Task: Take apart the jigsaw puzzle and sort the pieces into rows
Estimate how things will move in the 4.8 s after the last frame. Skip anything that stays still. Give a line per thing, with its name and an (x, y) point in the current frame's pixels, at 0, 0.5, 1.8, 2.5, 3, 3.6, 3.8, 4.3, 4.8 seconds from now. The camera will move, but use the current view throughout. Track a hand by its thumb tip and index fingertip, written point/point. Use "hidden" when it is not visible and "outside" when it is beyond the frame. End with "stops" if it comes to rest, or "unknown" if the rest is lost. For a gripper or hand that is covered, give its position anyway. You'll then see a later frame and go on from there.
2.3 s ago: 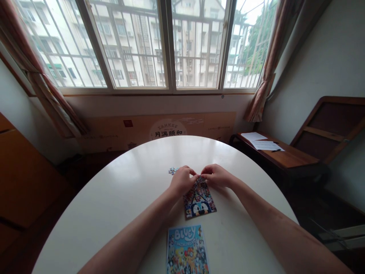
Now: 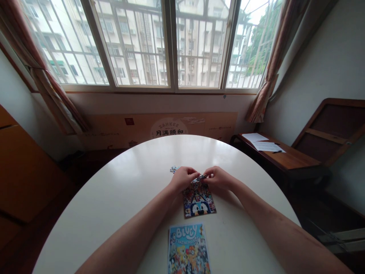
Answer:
small jigsaw piece: (195, 181) (195, 181) (197, 173) (175, 165) hidden hidden hidden hidden hidden
left hand: (199, 174)/(199, 177) (199, 174)/(198, 177) (198, 172)/(197, 176) (175, 165)/(175, 166) (192, 178)/(197, 180) (182, 162)/(186, 158) (189, 175)/(189, 162) (193, 169)/(196, 168) (196, 176)/(198, 178)

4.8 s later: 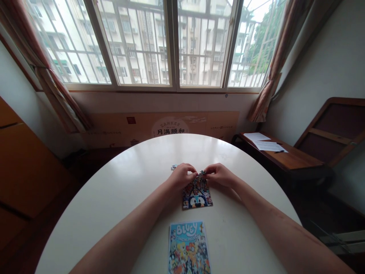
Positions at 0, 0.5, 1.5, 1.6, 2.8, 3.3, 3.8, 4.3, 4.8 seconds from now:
small jigsaw piece: (198, 174) (199, 176) (197, 175) (196, 175) (178, 163) hidden hidden hidden hidden
small jigsaw piece: hidden hidden (201, 177) (200, 175) (202, 174) (201, 170) (199, 166) (201, 167) (176, 162)
left hand: (197, 174)/(198, 176) (197, 174)/(197, 177) (195, 173)/(195, 175) (195, 173)/(195, 175) (177, 164)/(177, 164) (201, 170)/(202, 171) (198, 164)/(198, 167) (202, 167)/(202, 168) (175, 160)/(173, 162)
right hand: (204, 177)/(203, 178) (204, 178)/(202, 179) (202, 178)/(202, 178) (202, 178)/(202, 179) (203, 178)/(203, 179) (202, 175)/(202, 178) (200, 172)/(198, 173) (201, 172)/(201, 175) (204, 169)/(205, 171)

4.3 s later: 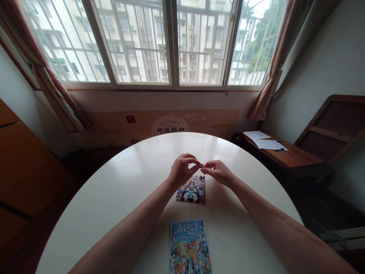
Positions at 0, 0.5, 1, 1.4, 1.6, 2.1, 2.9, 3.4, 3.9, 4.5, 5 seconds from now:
small jigsaw piece: (201, 165) (176, 160) hidden hidden hidden hidden hidden hidden hidden hidden hidden
small jigsaw piece: (203, 166) (203, 166) (194, 166) (188, 167) hidden hidden hidden hidden hidden hidden hidden
left hand: (202, 165)/(202, 166) (174, 159)/(173, 161) (166, 156)/(168, 157) (169, 157)/(172, 158) (179, 164)/(184, 164) (185, 191)/(194, 190) (193, 196)/(199, 186) stops
right hand: (202, 170)/(201, 173) (204, 168)/(205, 170) (196, 167)/(195, 169) (197, 162)/(199, 165) (201, 170)/(200, 171) (201, 181)/(200, 181) (197, 180)/(197, 181) stops

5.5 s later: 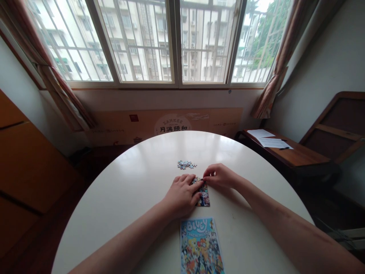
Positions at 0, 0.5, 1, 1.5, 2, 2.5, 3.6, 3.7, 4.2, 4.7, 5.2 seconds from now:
partly assembled Bluey jigsaw puzzle: (201, 194) (202, 194) (202, 194) (202, 194) (201, 194) (197, 193) (194, 192) (194, 192) (194, 191) (196, 194) (198, 195)
small dark jigsaw piece: (204, 179) (204, 178) (203, 178) (204, 173) (200, 172) (194, 167) hidden hidden hidden hidden hidden
left hand: (201, 193)/(205, 181) (202, 194)/(204, 182) (201, 193)/(205, 181) (201, 193)/(205, 183) (197, 189)/(201, 181) (187, 185)/(189, 186) (185, 183)/(183, 180) (187, 184)/(182, 175) (187, 186)/(183, 180) (192, 191)/(198, 186) (195, 193)/(203, 191)
right hand: (205, 179)/(204, 180) (206, 178)/(204, 180) (205, 177)/(203, 178) (205, 173)/(204, 175) (201, 171)/(201, 173) (195, 175)/(192, 173) (205, 175)/(203, 175) (203, 179)/(201, 178) (201, 180)/(199, 179) (201, 181)/(200, 182) (201, 173)/(201, 173)

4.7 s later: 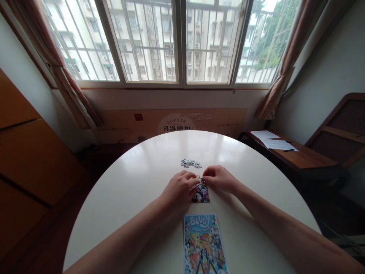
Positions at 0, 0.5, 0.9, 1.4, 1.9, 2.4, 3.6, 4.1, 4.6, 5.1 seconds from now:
small dark jigsaw piece: (203, 179) (203, 171) (194, 166) (198, 166) hidden hidden hidden hidden hidden hidden
left hand: (195, 187)/(201, 183) (198, 190)/(206, 188) (198, 189)/(205, 188) (199, 190)/(206, 190) (195, 191)/(207, 191) (196, 191)/(206, 191) (195, 192)/(207, 194) (194, 191)/(206, 194) (196, 191)/(206, 191) (198, 191)/(203, 190)
right hand: (204, 179)/(203, 179) (204, 170)/(204, 171) (195, 165)/(194, 165) (210, 179)/(205, 179) (208, 183)/(205, 185) (207, 180)/(206, 182) (209, 186)/(203, 188) (206, 182)/(203, 185) (206, 185)/(204, 185) (206, 185)/(204, 185)

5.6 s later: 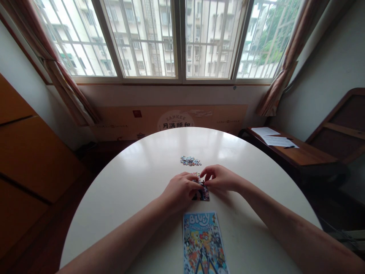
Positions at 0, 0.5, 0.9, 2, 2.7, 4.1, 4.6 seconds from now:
small dark jigsaw piece: (203, 183) (204, 183) (204, 183) (203, 184) (203, 186) (205, 176) (199, 162)
left hand: (194, 190)/(205, 191) (192, 190)/(205, 191) (193, 190)/(205, 191) (194, 191)/(203, 190) (198, 192)/(202, 192) (195, 184)/(201, 180) (195, 190)/(203, 189)
right hand: (206, 185)/(201, 180) (207, 185)/(200, 182) (205, 184)/(198, 179) (210, 185)/(200, 188) (210, 187)/(200, 190) (207, 177)/(203, 175) (203, 161)/(203, 154)

